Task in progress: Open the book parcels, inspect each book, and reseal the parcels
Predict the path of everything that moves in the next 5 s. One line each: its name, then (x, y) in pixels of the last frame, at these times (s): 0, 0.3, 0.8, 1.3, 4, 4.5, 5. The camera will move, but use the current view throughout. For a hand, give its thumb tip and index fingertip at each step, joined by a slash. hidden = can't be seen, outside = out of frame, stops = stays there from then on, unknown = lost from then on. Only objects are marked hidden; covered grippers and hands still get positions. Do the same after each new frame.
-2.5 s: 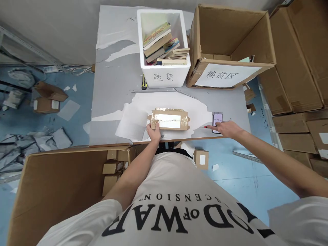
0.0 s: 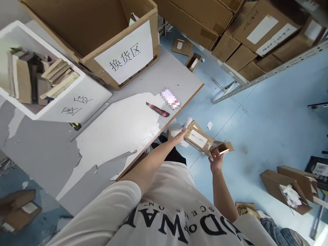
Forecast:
white wrapping sheet: (160, 143) (174, 137) hidden hidden hidden hidden hidden
taped brown cardboard parcel: hidden hidden hidden hidden (143, 185) (122, 244) outside
right hand: (224, 155)/(216, 148) (208, 132)/(206, 126) (140, 112)/(137, 101) (91, 166)/(83, 157) (138, 185)/(140, 179) (114, 237)/(118, 225) outside

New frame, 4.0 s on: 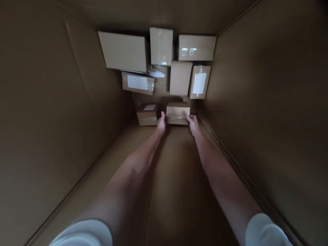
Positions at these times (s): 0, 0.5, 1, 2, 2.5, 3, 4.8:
taped brown cardboard parcel: (178, 113) (197, 188) hidden hidden outside outside outside
right hand: (188, 114)/(187, 115) (248, 183)/(223, 146) unknown

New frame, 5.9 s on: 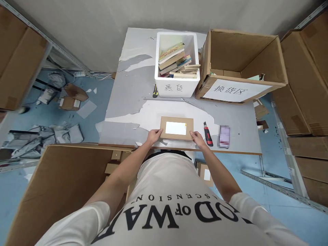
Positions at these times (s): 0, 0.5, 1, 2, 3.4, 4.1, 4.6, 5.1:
left hand: (162, 129)/(161, 134) (164, 140)/(163, 136) (162, 134)/(162, 133) (161, 140)/(161, 132) (160, 130)/(163, 125) (163, 137)/(161, 125) (161, 126)/(161, 124) unknown
right hand: (191, 132)/(191, 135) (188, 143)/(190, 134) (192, 133)/(191, 130) (189, 142)/(192, 136) (194, 129)/(191, 127) (189, 140)/(192, 130) (194, 130)/(192, 125) (196, 128)/(194, 125)

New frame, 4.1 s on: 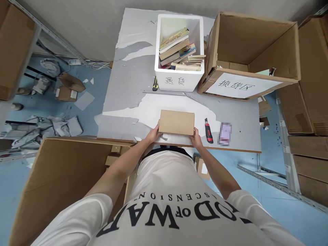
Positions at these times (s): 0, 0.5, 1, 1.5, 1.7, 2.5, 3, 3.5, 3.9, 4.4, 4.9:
red and black utility knife: (209, 131) (209, 131) (209, 131) (210, 125) (193, 113) (182, 121) (211, 124) (204, 133) (203, 130) (204, 131) (202, 142)
left hand: (163, 133)/(161, 121) (161, 123)/(160, 120) unknown
right hand: (189, 137)/(192, 127) (194, 127)/(193, 122) (197, 125)/(195, 122) (208, 129)/(211, 124) (196, 121)/(195, 111) (190, 124)/(181, 121) (222, 131)/(210, 122) (203, 137)/(207, 128) (201, 135)/(205, 126) (204, 137)/(204, 128) (202, 146)/(203, 137)

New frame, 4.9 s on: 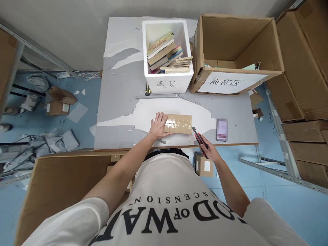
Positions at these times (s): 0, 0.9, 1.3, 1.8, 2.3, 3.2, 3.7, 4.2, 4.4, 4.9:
red and black utility knife: (200, 141) (197, 130) (191, 107) (189, 107) (191, 140) (197, 110) (198, 114) (197, 128) stops
left hand: (173, 133)/(167, 116) (159, 116)/(159, 115) (163, 137)/(162, 135) (166, 141)/(164, 139) (165, 107)/(165, 103) (155, 122)/(154, 122) (158, 127)/(152, 120) (172, 135)/(169, 112) stops
right hand: (200, 145)/(201, 135) (197, 131)/(196, 130) (190, 107)/(190, 106) (188, 109)/(189, 108) (191, 142)/(190, 138) (196, 110)/(195, 109) (197, 116)/(196, 114) (197, 131)/(198, 122) stops

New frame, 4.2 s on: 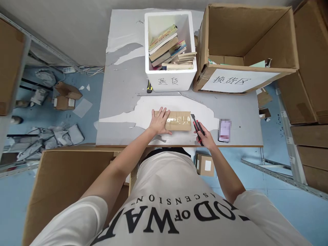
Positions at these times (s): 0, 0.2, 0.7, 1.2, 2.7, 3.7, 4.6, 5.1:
red and black utility knife: (198, 128) (198, 129) (197, 129) (198, 129) (197, 127) (181, 137) stops
left hand: (172, 134)/(170, 111) (172, 134)/(170, 111) (172, 134)/(170, 111) (172, 132)/(170, 111) (172, 128)/(171, 119) (172, 142)/(170, 127) (159, 136)/(160, 117) (157, 129)/(159, 114)
right hand: (197, 131)/(199, 122) (198, 132)/(200, 123) (197, 133)/(200, 123) (199, 133)/(199, 123) (198, 132)/(200, 125) (179, 114)/(177, 112) (172, 128)/(169, 119) (176, 135)/(171, 130)

